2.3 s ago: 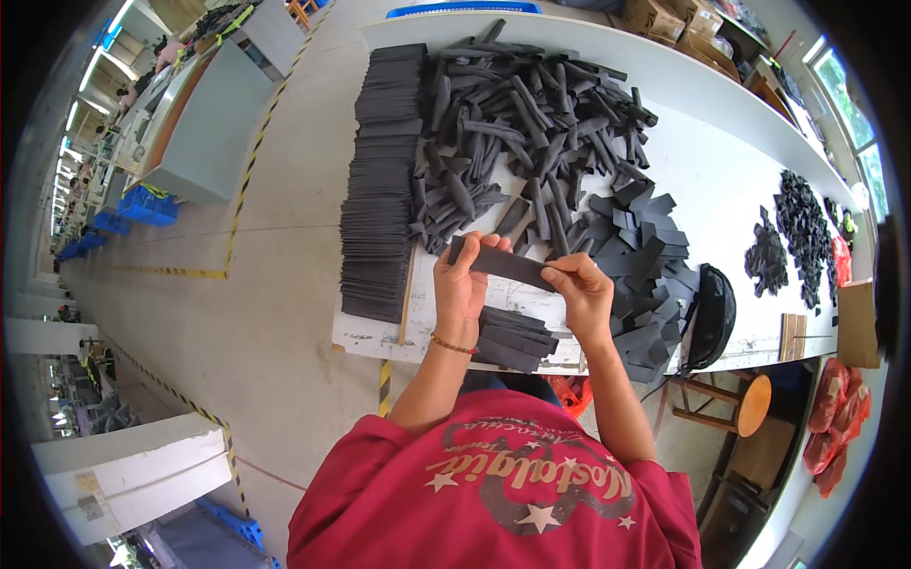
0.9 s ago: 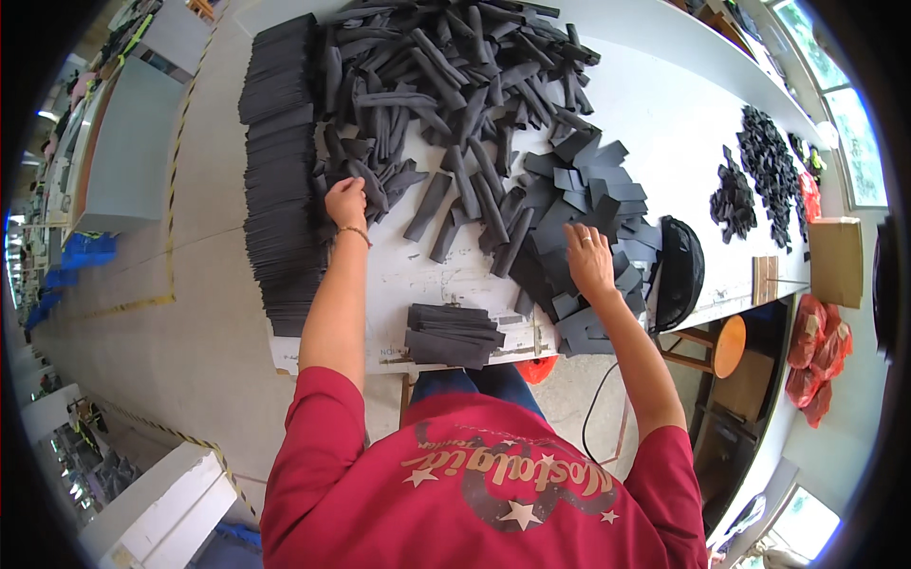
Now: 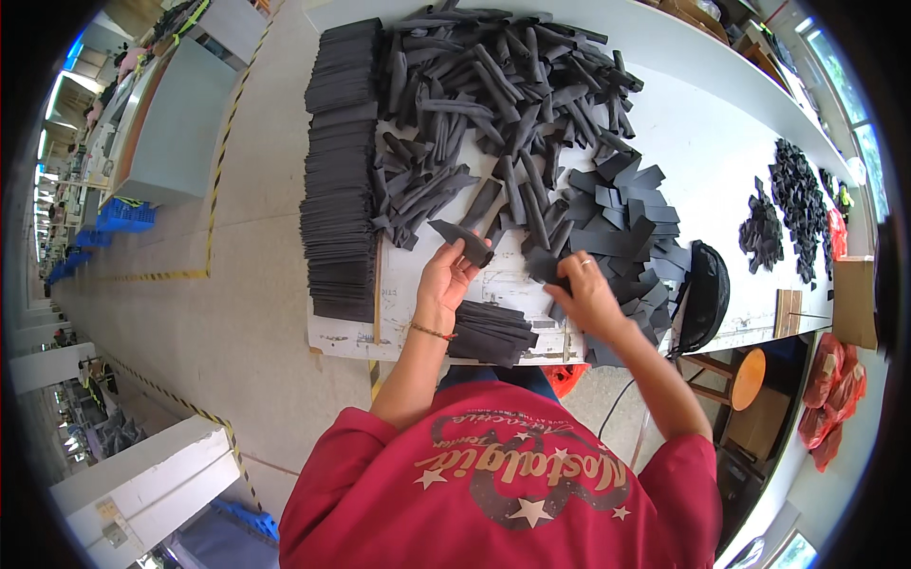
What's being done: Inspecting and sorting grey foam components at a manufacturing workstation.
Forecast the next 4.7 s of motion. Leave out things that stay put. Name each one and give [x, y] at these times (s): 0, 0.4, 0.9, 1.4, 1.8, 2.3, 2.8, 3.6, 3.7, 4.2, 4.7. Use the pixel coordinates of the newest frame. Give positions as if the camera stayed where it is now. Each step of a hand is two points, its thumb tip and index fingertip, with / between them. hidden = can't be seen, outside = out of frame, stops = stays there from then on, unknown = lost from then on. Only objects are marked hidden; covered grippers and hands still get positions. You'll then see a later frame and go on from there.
grey fabric sleeve: [461, 242] [475, 248] [467, 263] [454, 272] [462, 276] [462, 270] [452, 264] [473, 297] [476, 324] [483, 351] [486, 362]
dark flat insert strip: [545, 269] [517, 278] [519, 284] [519, 297] hidden hidden hidden hidden hidden hidden hidden
left hand: [459, 240]/[467, 234] [473, 242]/[478, 235] [494, 254]/[487, 235] [480, 250]/[503, 250] [485, 249]/[506, 243] [484, 250]/[507, 240] [467, 243]/[493, 229] [429, 268]/[443, 261] [440, 299]/[445, 294] [463, 334]/[449, 322] [465, 352]/[454, 349]
right hand: [556, 289]/[567, 270] [532, 294]/[534, 275] [516, 297]/[526, 261] [522, 312]/[528, 295] [528, 310]/[533, 298] [526, 294]/[531, 288] [518, 277]/[520, 270] [518, 296]/[521, 296] [517, 323]/[520, 323] [510, 352]/[517, 346] [517, 363]/[524, 359]

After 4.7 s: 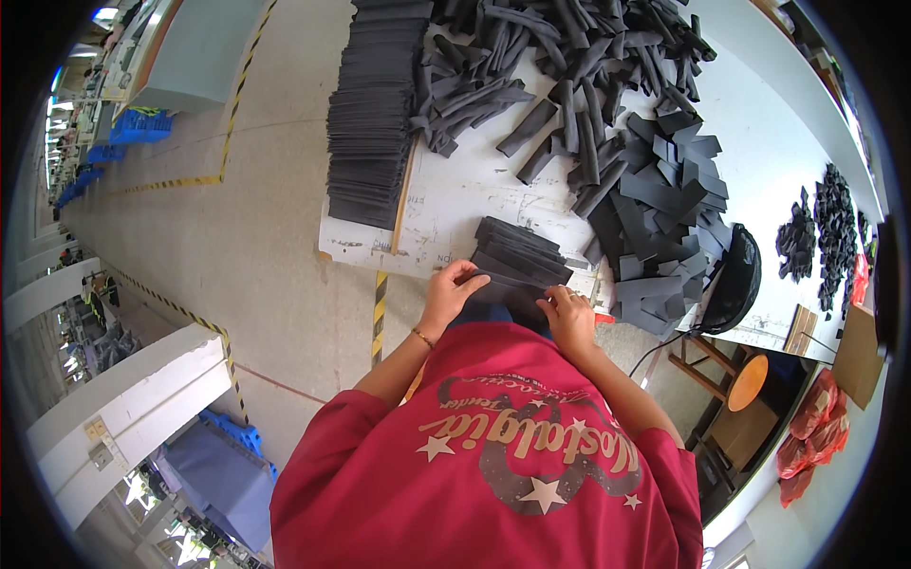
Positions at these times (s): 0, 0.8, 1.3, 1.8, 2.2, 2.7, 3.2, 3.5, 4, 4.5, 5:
grey fabric sleeve: hidden hidden hidden [483, 111] [488, 126] [525, 158] [514, 163] [524, 167] [519, 165] [501, 165] [516, 177]
dark flat insert strip: hidden hidden hidden hidden [596, 202] [586, 211] [615, 209] [606, 202] [591, 200] [576, 212] [575, 209]
left hand: [488, 278]/[476, 272] [466, 126]/[463, 122] [468, 119]/[467, 116] [473, 133]/[471, 128] [486, 134]/[476, 123] [526, 167]/[519, 157] [520, 158]/[522, 154] [528, 161]/[532, 158] [529, 166]/[531, 159] [512, 156]/[523, 156] [527, 169]/[541, 173]
right hand: [541, 300]/[549, 297] [623, 259]/[627, 257] [644, 205]/[646, 187] [647, 205]/[648, 199] [599, 226]/[616, 223] [560, 207]/[574, 192] [582, 201]/[585, 199] [583, 193]/[586, 197] [572, 198]/[576, 192] [578, 235]/[590, 208] [586, 226]/[594, 207]

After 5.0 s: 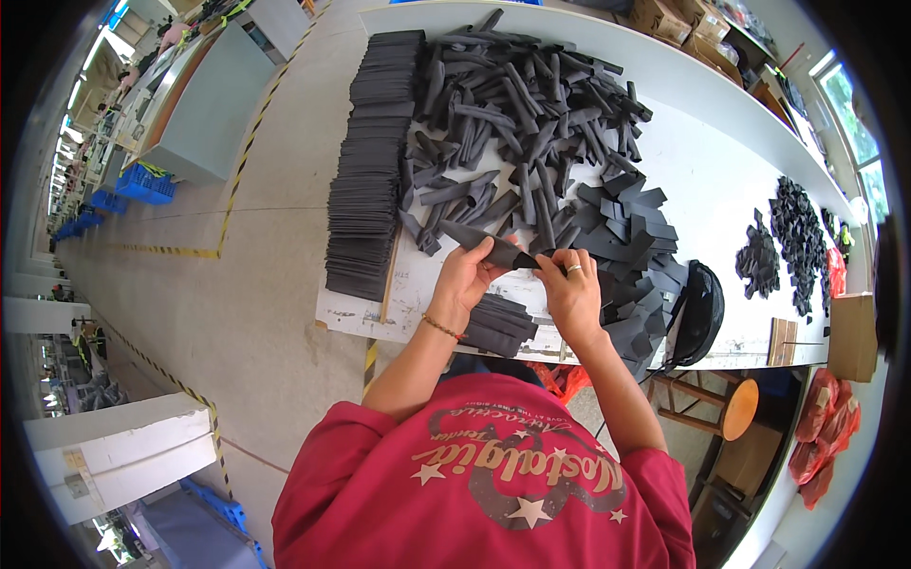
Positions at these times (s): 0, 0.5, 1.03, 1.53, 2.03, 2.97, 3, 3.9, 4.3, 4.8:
grey fabric sleeve: [481, 245] [468, 233] [464, 248] [470, 245] [467, 244] [470, 239] [472, 239] [481, 341] stops
dark flat insert strip: [528, 262] [518, 270] [513, 273] hidden hidden hidden hidden hidden hidden hidden
left hand: [489, 237]/[501, 240] [503, 236]/[515, 228] [486, 238]/[506, 235] [492, 238]/[512, 233] [473, 228]/[495, 221] [470, 217]/[493, 205] [472, 218]/[495, 205] [467, 326]/[462, 325] [419, 225]/[417, 225] [442, 229]/[438, 230]
right hand: [539, 275]/[542, 258] [520, 286]/[532, 255] [526, 294]/[533, 277] [522, 285]/[527, 279] [521, 278]/[524, 270] [534, 251]/[533, 258] [530, 249]/[529, 257] [512, 347]/[520, 343] [564, 312]/[570, 314] [586, 283]/[588, 280]

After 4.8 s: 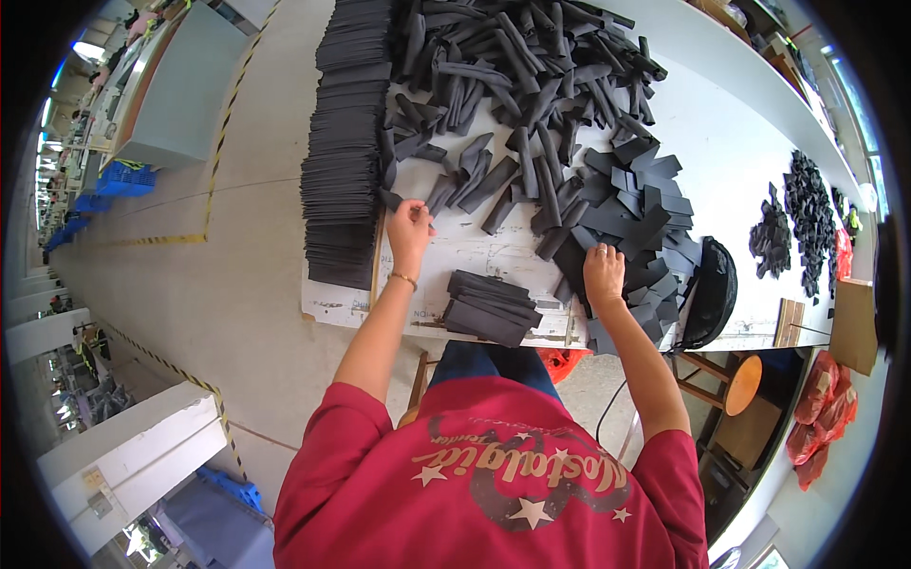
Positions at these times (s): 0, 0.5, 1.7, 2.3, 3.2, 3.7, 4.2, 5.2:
grey fabric sleeve: [420, 215] [445, 234] [483, 231] [465, 236] [470, 243] [471, 240] [465, 241] [461, 238]
dark flat insert strip: hidden [570, 261] [528, 264] [517, 269] hidden hidden hidden hidden
left hand: [430, 204]/[426, 205] [443, 233]/[442, 227] [487, 235]/[486, 219] [499, 231]/[522, 234] [494, 234]/[518, 239] [487, 234]/[516, 228] [485, 236]/[514, 231] [439, 221]/[462, 203]
right hand: [592, 259]/[595, 256] [568, 277]/[588, 261] [544, 279]/[546, 263] [515, 279]/[523, 257] [532, 300]/[538, 288] [527, 282]/[530, 277] [522, 278]/[524, 273] [514, 254]/[520, 245]

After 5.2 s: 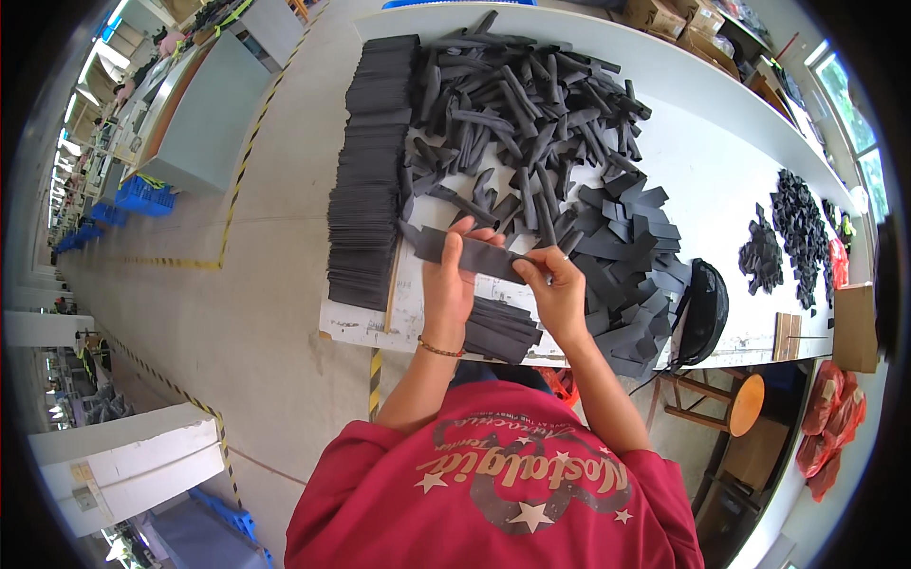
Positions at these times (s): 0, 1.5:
grey fabric sleeve: [471, 255] [492, 345]
grey fabric sleeve: [410, 233] [432, 255]
left hand: [454, 234]/[472, 221] [431, 257]/[432, 258]
right hand: [515, 264]/[521, 258] [594, 284]/[602, 273]

